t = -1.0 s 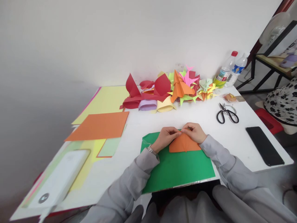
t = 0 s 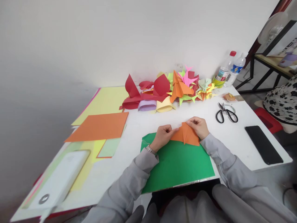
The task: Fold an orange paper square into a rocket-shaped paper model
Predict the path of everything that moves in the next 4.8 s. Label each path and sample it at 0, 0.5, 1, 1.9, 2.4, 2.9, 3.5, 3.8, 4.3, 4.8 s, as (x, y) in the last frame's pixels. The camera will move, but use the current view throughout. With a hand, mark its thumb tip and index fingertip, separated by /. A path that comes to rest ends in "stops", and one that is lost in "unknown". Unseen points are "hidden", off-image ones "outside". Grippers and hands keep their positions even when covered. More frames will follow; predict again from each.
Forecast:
folded orange paper: (185, 134) (185, 139) (183, 140) (183, 141) (182, 140) (180, 139) (178, 136) (178, 136) (176, 133) (176, 135)
left hand: (179, 129)/(168, 135) (177, 127)/(174, 132) (180, 131)/(174, 137) (182, 134)/(175, 140) (181, 132)/(179, 136) (180, 131)/(176, 136) (176, 127)/(173, 133) (176, 127)/(174, 131) (173, 125)/(173, 126) (175, 125)/(175, 129)
right hand: (186, 122)/(187, 124) (183, 127)/(184, 129) (182, 127)/(183, 129) (184, 123)/(181, 127) (182, 128)/(182, 130) (181, 130)/(183, 133) (182, 128)/(184, 131) (182, 127)/(185, 131) (186, 122)/(194, 130) (182, 133)/(178, 124)

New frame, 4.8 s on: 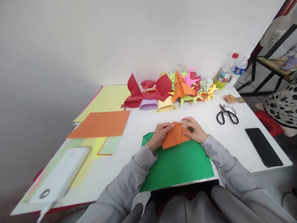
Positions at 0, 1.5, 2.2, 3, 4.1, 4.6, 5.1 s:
folded orange paper: (177, 135) (182, 137) (183, 139) stops
left hand: (175, 125)/(176, 129) (179, 128)/(179, 122) (178, 129)/(180, 129) (183, 135)/(183, 132) (182, 132)/(182, 133) (182, 133)/(182, 133) (183, 135)/(183, 132)
right hand: (182, 133)/(179, 124) (182, 127)/(186, 125) (182, 129)/(185, 127) (182, 132)/(184, 131) (187, 122)/(186, 129) (181, 131)/(186, 132) (181, 136)/(184, 133)

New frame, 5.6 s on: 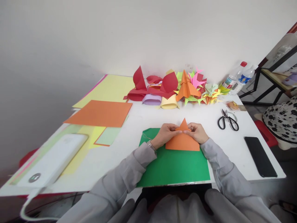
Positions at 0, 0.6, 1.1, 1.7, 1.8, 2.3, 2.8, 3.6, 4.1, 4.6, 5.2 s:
folded orange paper: (183, 138) (182, 148) (182, 146) (183, 137) (182, 137) (182, 136) (185, 137) (186, 142) (184, 137) (185, 140) (185, 141)
left hand: (183, 132)/(182, 132) (184, 139)/(181, 141) (184, 138)/(180, 139) (181, 129)/(181, 129) (181, 128)/(180, 129) (181, 134)/(180, 132) (182, 128)/(182, 132) (185, 134)/(185, 132) (182, 130)/(182, 129) (182, 130)/(182, 130) (179, 126)/(178, 130)
right hand: (183, 132)/(186, 131) (185, 127)/(189, 136) (188, 124)/(187, 129) (184, 128)/(187, 133) (184, 129)/(185, 132) (182, 130)/(184, 130) (182, 129)/(185, 130) (180, 134)/(184, 133) stops

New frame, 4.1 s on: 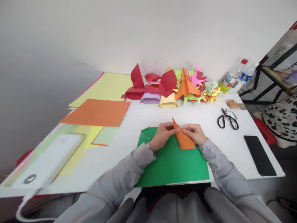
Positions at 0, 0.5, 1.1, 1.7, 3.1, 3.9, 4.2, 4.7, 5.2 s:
folded orange paper: (183, 137) (184, 139) (184, 141) (184, 142) (180, 131) (180, 132) (180, 129) stops
left hand: (181, 130)/(181, 128) (181, 130)/(181, 129) (178, 125)/(177, 129) (174, 122)/(175, 126) (179, 126)/(180, 125) (180, 129)/(180, 130) (180, 129)/(180, 130) (179, 127)/(179, 127) (179, 126)/(178, 125)

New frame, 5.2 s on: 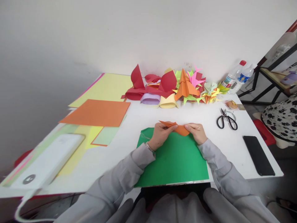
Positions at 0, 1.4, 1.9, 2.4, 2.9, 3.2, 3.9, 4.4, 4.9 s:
folded orange paper: (179, 128) (183, 140) (183, 139) (183, 138) (182, 136) (179, 130) (179, 129) (178, 131) (180, 137)
left hand: (178, 126)/(178, 125) (184, 135)/(183, 135) (183, 134)/(182, 134) (183, 134)/(182, 134) (181, 130)/(180, 131) (177, 125)/(176, 125) (177, 125)/(177, 124) (179, 128)/(178, 127) (184, 135)/(183, 134)
right hand: (184, 126)/(181, 127) (180, 130)/(182, 134) (180, 129)/(184, 133) (184, 127)/(186, 135) (185, 126)/(183, 133) (184, 129)/(184, 132) (184, 127)/(183, 131) (182, 129)/(181, 132) (179, 132)/(181, 134)

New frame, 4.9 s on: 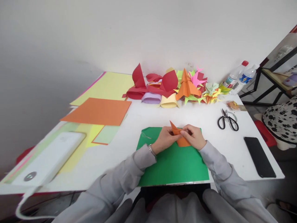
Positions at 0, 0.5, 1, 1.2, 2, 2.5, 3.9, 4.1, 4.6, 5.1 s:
folded orange paper: (181, 137) (182, 140) (185, 135) (186, 134) (188, 132) (189, 130) (189, 129) (187, 131) (183, 135) (183, 144)
left hand: (185, 135)/(184, 134) (185, 137)/(184, 125) (186, 134)/(184, 138) (186, 134)/(180, 141) (187, 135)/(183, 138) (187, 136)/(184, 135) (188, 138)/(183, 136) (186, 133)/(183, 134) (185, 131)/(184, 131) (185, 135)/(182, 139)
right hand: (180, 132)/(182, 134) (178, 132)/(185, 137) (185, 125)/(188, 131) (186, 124)/(189, 131) (188, 123)/(191, 129) (191, 120)/(194, 127) (191, 120)/(194, 127) (188, 123)/(191, 129) (185, 126)/(187, 132) (182, 129)/(187, 136)

